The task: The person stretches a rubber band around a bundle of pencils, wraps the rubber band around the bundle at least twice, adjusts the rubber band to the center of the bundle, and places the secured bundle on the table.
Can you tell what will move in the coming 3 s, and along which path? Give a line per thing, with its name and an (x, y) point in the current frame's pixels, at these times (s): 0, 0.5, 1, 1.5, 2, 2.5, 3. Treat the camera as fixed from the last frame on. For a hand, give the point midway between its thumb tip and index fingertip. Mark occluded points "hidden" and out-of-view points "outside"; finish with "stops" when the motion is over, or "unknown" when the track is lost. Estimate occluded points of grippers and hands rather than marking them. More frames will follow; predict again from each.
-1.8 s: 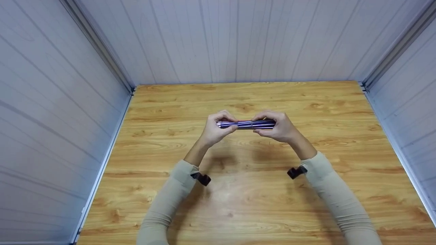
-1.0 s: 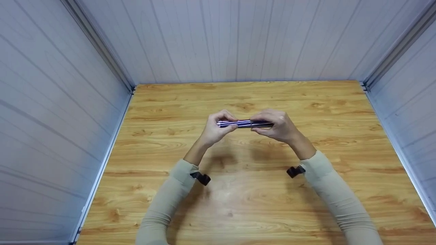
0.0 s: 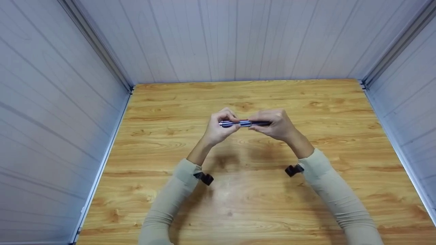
left hand: (236, 123) (236, 121) (237, 124) (235, 125) (232, 116) (226, 125) (227, 131)

